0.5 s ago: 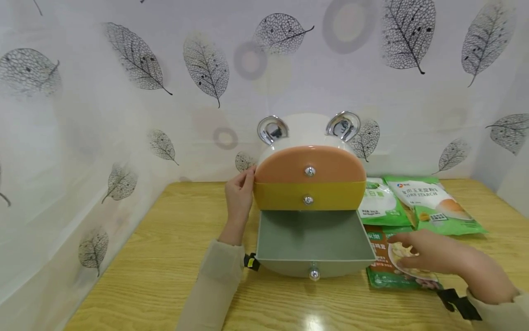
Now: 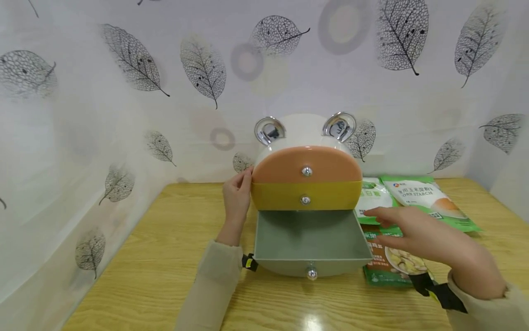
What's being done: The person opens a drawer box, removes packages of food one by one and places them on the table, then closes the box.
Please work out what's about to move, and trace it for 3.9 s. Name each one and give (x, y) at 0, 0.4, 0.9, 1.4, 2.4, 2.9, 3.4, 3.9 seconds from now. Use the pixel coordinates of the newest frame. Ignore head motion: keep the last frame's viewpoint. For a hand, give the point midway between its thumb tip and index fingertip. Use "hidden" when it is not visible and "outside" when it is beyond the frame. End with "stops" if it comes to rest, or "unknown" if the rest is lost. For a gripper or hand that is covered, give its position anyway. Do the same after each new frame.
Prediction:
gray-green drawer with silver knob: (312, 250) (312, 250) (312, 250) (312, 250) (307, 229) (306, 223) stops
right hand: (369, 230) (344, 239) (313, 284) (313, 300) (305, 251) (302, 238) stops

